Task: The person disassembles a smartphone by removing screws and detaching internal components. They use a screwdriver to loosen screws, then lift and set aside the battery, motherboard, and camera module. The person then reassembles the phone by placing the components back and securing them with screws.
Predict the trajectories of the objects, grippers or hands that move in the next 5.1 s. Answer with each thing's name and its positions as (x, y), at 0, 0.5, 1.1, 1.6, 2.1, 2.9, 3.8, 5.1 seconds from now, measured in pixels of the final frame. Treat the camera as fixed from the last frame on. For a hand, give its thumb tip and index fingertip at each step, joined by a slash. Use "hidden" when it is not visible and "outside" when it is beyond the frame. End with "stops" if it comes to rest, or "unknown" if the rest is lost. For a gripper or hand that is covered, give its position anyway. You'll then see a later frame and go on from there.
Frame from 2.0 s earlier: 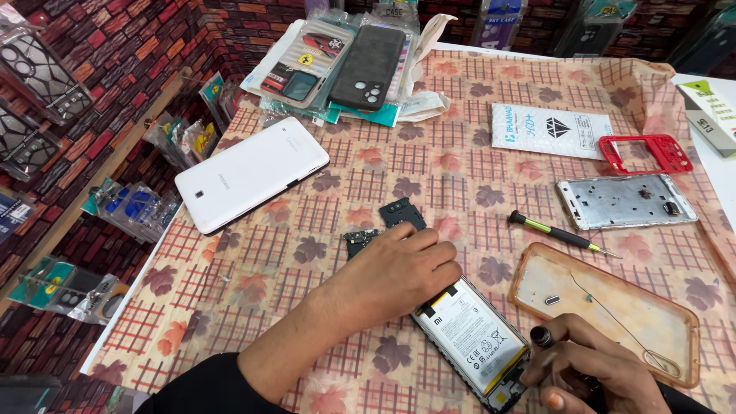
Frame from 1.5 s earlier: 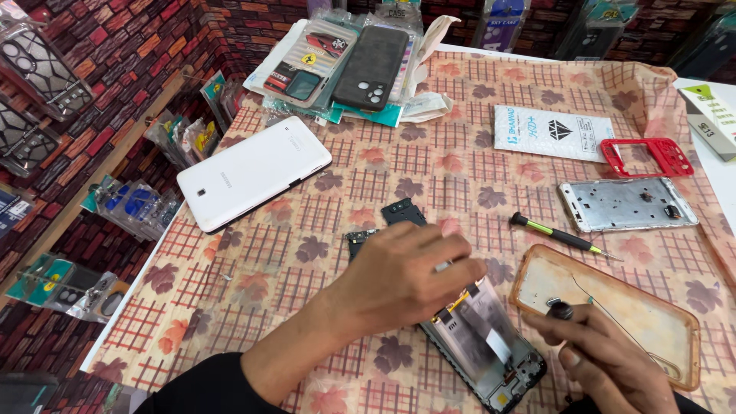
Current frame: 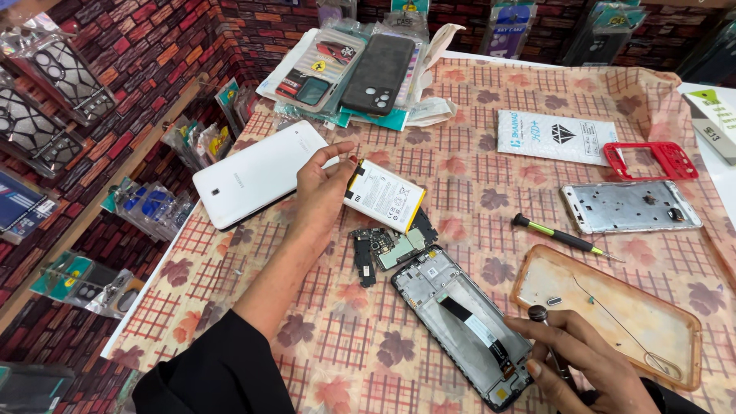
opened black smartphone chassis: (465, 327) (465, 327) (465, 327) (465, 327) (464, 311) (484, 325) (499, 334) (466, 313)
silver precision screwdriver: (553, 348) (551, 351) (600, 359) (588, 355) (642, 380) (645, 387) (573, 360) (572, 359)
left hand: (353, 162)/(353, 147) (359, 165)/(352, 138) (367, 179)/(360, 150) (471, 381)/(498, 314) (465, 398)/(514, 314) (460, 404)/(510, 328) (472, 410)/(526, 343) outside/(521, 390)
right hand: (532, 364)/(514, 326) (525, 369)/(511, 332) (612, 338)/(604, 330) (581, 354)/(592, 336) (604, 356)/(583, 347) (609, 372)/(587, 388) (578, 410)/(564, 409) (562, 389)/(555, 386)

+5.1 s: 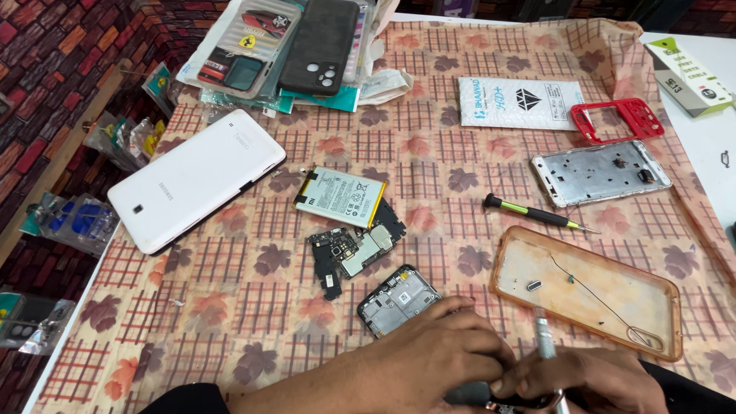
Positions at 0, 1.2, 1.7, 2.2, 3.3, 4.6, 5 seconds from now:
opened black smartphone chassis: (428, 334) (447, 356) (443, 356) (444, 362) (444, 361) (470, 375) (472, 373)
silver precision screwdriver: (547, 351) (581, 403) (570, 413) outside (574, 402) (547, 355) (543, 354)
left hand: outside/(498, 385) (468, 361)/(493, 358) (475, 364)/(498, 341) (463, 413)/(466, 372) outside/(469, 363) (447, 303)/(446, 284) (423, 397)/(472, 280)
right hand: (539, 387)/(532, 380) (558, 405)/(545, 408) outside outside (525, 397)/(536, 396) (534, 362)/(515, 347) (519, 356)/(506, 334)

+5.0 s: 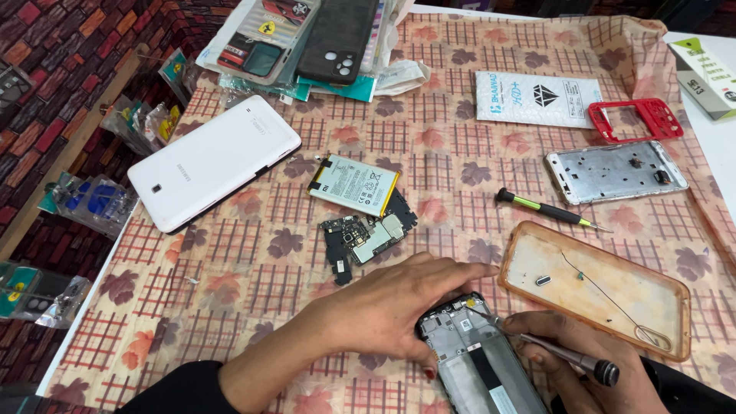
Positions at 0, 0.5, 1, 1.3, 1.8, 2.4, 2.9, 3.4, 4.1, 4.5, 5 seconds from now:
motherboard with silver shields: (374, 237) (374, 237) (374, 237) (378, 232) (386, 244) (408, 236) (475, 296) (481, 307) (471, 314) (467, 313) (462, 311)
silver precision screwdriver: (552, 348) (560, 337) (546, 348) (530, 355) (543, 334) (546, 336) (559, 322) (562, 310) (527, 350) (525, 353) (518, 353)
left hand: (431, 383)/(484, 271) (448, 303)/(476, 260) (367, 197)/(359, 188) (386, 246)/(355, 224) (388, 267)/(380, 217) (402, 233)/(411, 219) (461, 299)/(481, 284) (460, 331)/(457, 321) (459, 368)/(459, 317) (460, 367)/(458, 311) (451, 340)/(448, 303)
right hand: (528, 349)/(515, 327) (542, 336)/(524, 321) (539, 365)/(531, 369) (537, 382)/(518, 375) (535, 348)/(531, 352) (537, 350)/(525, 354) (548, 326)/(539, 330) (539, 335)/(539, 322) (491, 400)/(513, 366) (500, 389)/(523, 388) (495, 396)/(521, 383)

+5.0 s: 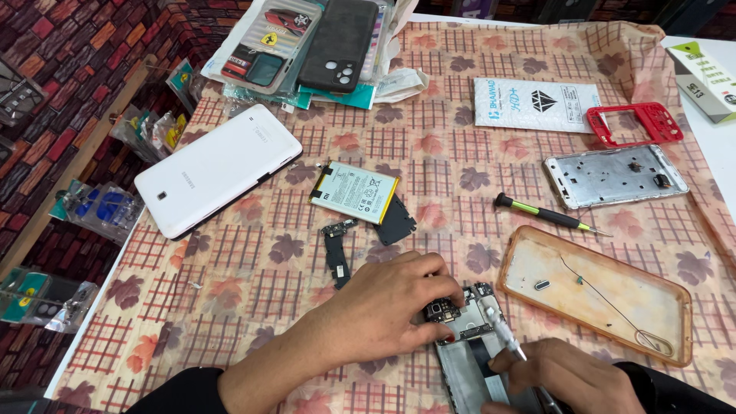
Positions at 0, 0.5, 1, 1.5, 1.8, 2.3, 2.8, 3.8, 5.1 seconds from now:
white phone battery with yellow edge: (354, 192) (354, 192) (354, 192) (365, 192) (365, 195) (426, 216) (509, 332) (525, 320) (507, 368)
silver precision screwdriver: (517, 354) (498, 379) (562, 272) (551, 261) stops
left hand: (451, 341)/(448, 305) (450, 335)/(449, 299) (367, 229)/(346, 206) (391, 219)/(352, 166) (384, 220)/(352, 173) (379, 190)/(393, 175) (475, 306)/(480, 259) (485, 372)/(510, 366) (487, 384)/(490, 389)
right hand: (496, 397)/(522, 384) (516, 394)/(528, 394) (587, 314)/(581, 301) (573, 296)/(562, 288) (576, 303)/(561, 289) (559, 329)/(560, 298) (540, 385)/(539, 306) (565, 338)/(543, 306) (531, 356)/(523, 320)

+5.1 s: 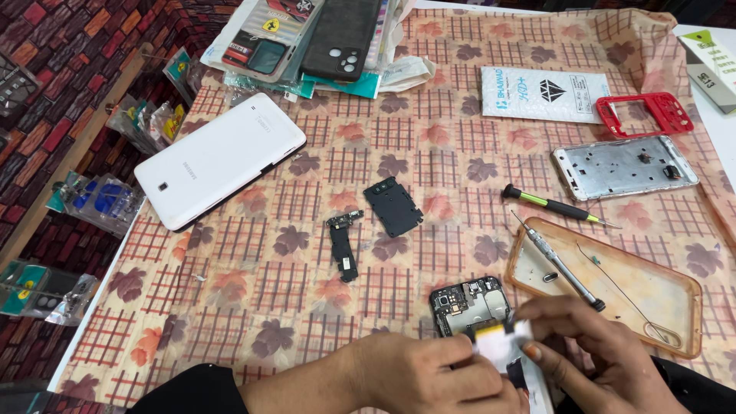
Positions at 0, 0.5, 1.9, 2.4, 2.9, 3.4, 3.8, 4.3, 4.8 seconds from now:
white phone battery with yellow edge: (514, 366) (516, 381) (481, 378) stops
black plastic motherboard and camera cover: (393, 207) (393, 207) (395, 216) (448, 246) (488, 305) (484, 313) (474, 289) stops
silver precision screwdriver: (560, 265) (560, 265) (560, 265) (560, 265) (571, 280) (563, 316) (545, 405) hidden hidden
left hand: (493, 382)/(497, 387) (498, 377)/(489, 374) (395, 228)/(386, 178) (428, 249)/(423, 226) (453, 327)/(468, 284) (460, 353)/(452, 299) (466, 321)/(442, 272) (468, 323)/(447, 274) (458, 325)/(436, 284)
right hand: (536, 353)/(528, 317) (516, 357)/(499, 320) (519, 360)/(514, 300) (539, 342)/(529, 299) (570, 305)/(575, 240) (562, 342)/(545, 299) (524, 390)/(503, 355) (515, 376)/(486, 335) (525, 380)/(492, 329)

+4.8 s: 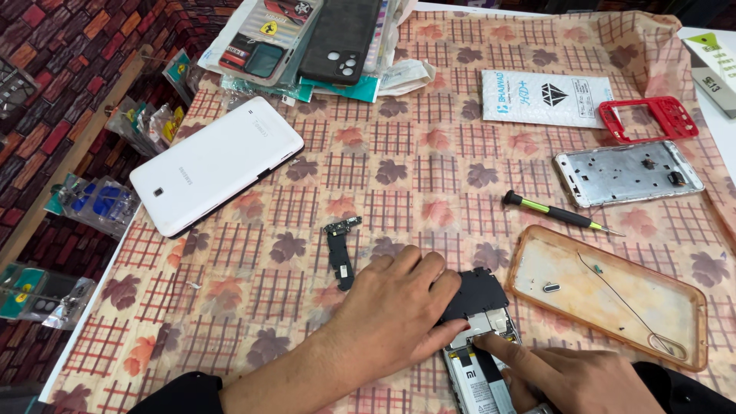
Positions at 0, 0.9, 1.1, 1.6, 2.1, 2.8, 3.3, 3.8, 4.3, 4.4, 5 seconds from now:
left hand: (459, 332)/(437, 290) (451, 351)/(442, 353) (449, 348)/(442, 350) (445, 356)/(439, 353) (456, 371)/(450, 353) (455, 370)/(453, 348) (452, 372)/(453, 350) (443, 374)/(440, 348) (458, 359)/(458, 348) (457, 367)/(464, 345) (467, 367)/(468, 345)
right hand: (528, 386)/(493, 334) (518, 371)/(496, 339) (520, 370)/(498, 338) (521, 368)/(506, 339) (520, 372)/(501, 343) (523, 365)/(502, 339) (523, 367)/(497, 337) (526, 375)/(498, 342) (514, 370)/(515, 334) (510, 374)/(509, 343) (515, 369)/(510, 341)

